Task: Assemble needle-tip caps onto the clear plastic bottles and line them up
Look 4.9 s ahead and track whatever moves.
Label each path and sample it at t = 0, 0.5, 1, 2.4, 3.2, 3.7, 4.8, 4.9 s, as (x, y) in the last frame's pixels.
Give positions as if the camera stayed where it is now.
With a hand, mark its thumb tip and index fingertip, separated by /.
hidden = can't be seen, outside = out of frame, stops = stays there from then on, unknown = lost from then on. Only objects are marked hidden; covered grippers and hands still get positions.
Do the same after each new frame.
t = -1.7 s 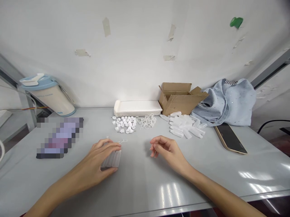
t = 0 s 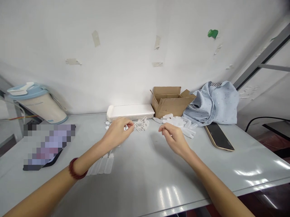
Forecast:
clear plastic bottle: hidden (168, 136) (150, 146) (143, 154) (140, 156) (140, 155) (122, 154) (118, 159)
thin white tethered tip cap: (133, 125) (130, 142) (135, 145) (136, 152) (134, 149) (137, 138) hidden hidden
left hand: (132, 126)/(133, 130) (124, 144)/(127, 148) (127, 148)/(131, 152) (135, 153)/(138, 154) (135, 153)/(137, 156) (135, 156)/(138, 150) (119, 160)/(125, 149) (115, 165)/(121, 153)
right hand: (166, 130)/(161, 134) (170, 138)/(166, 136) (151, 145)/(147, 141) (143, 158)/(135, 151) (140, 158)/(132, 151) (141, 151)/(134, 146) (138, 157)/(132, 151) (138, 155)/(133, 150)

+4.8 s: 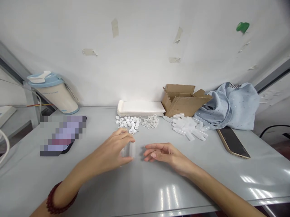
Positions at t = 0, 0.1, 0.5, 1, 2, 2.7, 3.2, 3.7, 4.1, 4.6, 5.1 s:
clear plastic bottle: (132, 150) (129, 154) (127, 159) (127, 159) (126, 160) (126, 159) (126, 159) hidden hidden hidden hidden
thin white tethered tip cap: hidden hidden hidden hidden hidden hidden (145, 117) (153, 144) (150, 146) (145, 146) (143, 142)
left hand: (131, 155)/(136, 145) (127, 160)/(132, 149) (120, 163)/(130, 156) (121, 164)/(132, 155) (125, 169)/(132, 157) (148, 126)/(148, 129) (147, 117)/(147, 121) (149, 140)/(149, 146) (146, 145)/(145, 145) (147, 153)/(151, 156) (145, 148)/(149, 151)
right hand: (152, 155)/(144, 148) (152, 152)/(146, 147) (155, 147)/(148, 144) (155, 145)/(149, 144) (157, 144)/(151, 142) (170, 134)/(165, 130) (170, 134)/(165, 131) (156, 143)/(156, 147) (158, 143)/(158, 147) (170, 131)/(168, 128) (182, 132)/(177, 131)

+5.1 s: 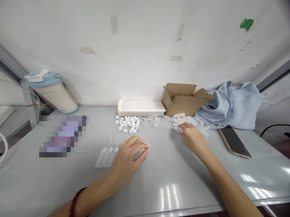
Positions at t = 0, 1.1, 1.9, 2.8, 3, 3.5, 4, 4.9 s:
clear plastic bottle: (179, 129) (152, 154) (154, 154) (155, 152) (155, 152) (155, 156) (137, 153) (133, 161)
thin white tethered tip cap: (144, 143) (145, 140) (149, 141) (152, 134) (152, 132) (153, 137) (139, 135) (138, 144)
left hand: (146, 149)/(150, 152) (146, 148)/(150, 151) (146, 151)/(156, 147) (155, 158)/(155, 143) (155, 157)/(156, 144) (155, 159)/(158, 148) (136, 159)/(141, 148) (129, 168)/(136, 157)
right hand: (184, 132)/(179, 131) (153, 155)/(148, 149) (155, 153)/(150, 140) (158, 147)/(150, 141) (158, 149)/(150, 142) (156, 153)/(148, 145) (157, 145)/(151, 144) (157, 145)/(153, 147)

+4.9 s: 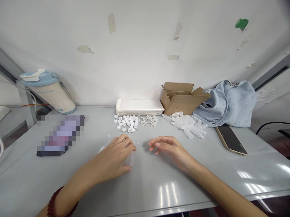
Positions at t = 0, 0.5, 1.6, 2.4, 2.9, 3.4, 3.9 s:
clear plastic bottle: hidden hidden hidden hidden (188, 128) (174, 128) (159, 149)
thin white tethered tip cap: hidden hidden (145, 122) (143, 126) (134, 132) (143, 132) (143, 143)
left hand: (127, 167)/(134, 155) (128, 166)/(136, 154) (142, 125)/(144, 126) (141, 127)/(142, 130) (136, 132)/(134, 131) (144, 140)/(142, 137) (148, 148)/(152, 150)
right hand: (155, 143)/(150, 145) (155, 144)/(151, 146) (162, 133)/(159, 135) (183, 124)/(179, 126) (193, 130)/(184, 126) (173, 133)/(169, 130) (158, 155)/(152, 147)

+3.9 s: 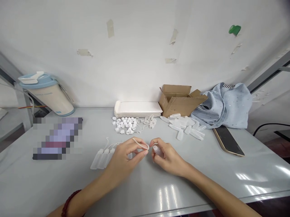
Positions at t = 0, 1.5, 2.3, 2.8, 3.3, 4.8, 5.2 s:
clear plastic bottle: (157, 151) (152, 153) (151, 152) (153, 155) (148, 158) (136, 163) (136, 163)
thin white tethered tip cap: (141, 145) (142, 144) (147, 138) (152, 135) (146, 142) hidden hidden
left hand: (146, 150)/(149, 152) (147, 153)/(152, 148) (144, 150)/(145, 137) (152, 161)/(156, 145) (146, 163)/(150, 151) (142, 160)/(142, 148) (138, 131)/(142, 135)
right hand: (156, 157)/(150, 149) (152, 155)/(144, 143) (150, 155)/(149, 145) (150, 152)/(152, 147) (149, 148)/(148, 151) (162, 142)/(156, 141) (184, 126)/(180, 124)

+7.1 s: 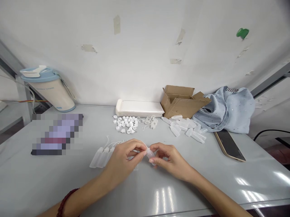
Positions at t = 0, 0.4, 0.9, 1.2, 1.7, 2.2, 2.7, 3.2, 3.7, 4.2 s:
clear plastic bottle: (152, 157) (152, 157) (151, 158) (153, 154) (153, 155) (154, 154) (150, 154) (145, 162) (142, 162) (142, 162)
thin white tethered tip cap: (144, 146) (147, 143) (146, 143) (142, 142) (145, 140) (151, 140) (149, 138) (146, 145) stops
left hand: (145, 151)/(149, 154) (144, 152)/(151, 149) (144, 151)/(150, 153) (147, 151)/(148, 154) (150, 150)/(152, 152) (157, 165)/(155, 146) (151, 162)/(152, 148) (145, 166)/(148, 157) (138, 167)/(145, 159) (145, 155)/(149, 147)
right hand: (149, 159)/(148, 153) (150, 156)/(147, 147) (149, 155)/(145, 148) (149, 157)/(151, 151) (151, 161)/(147, 145) (150, 156)/(149, 148) (147, 158)/(147, 148) (156, 139)/(156, 146) (157, 140)/(157, 146) (171, 130)/(169, 132)

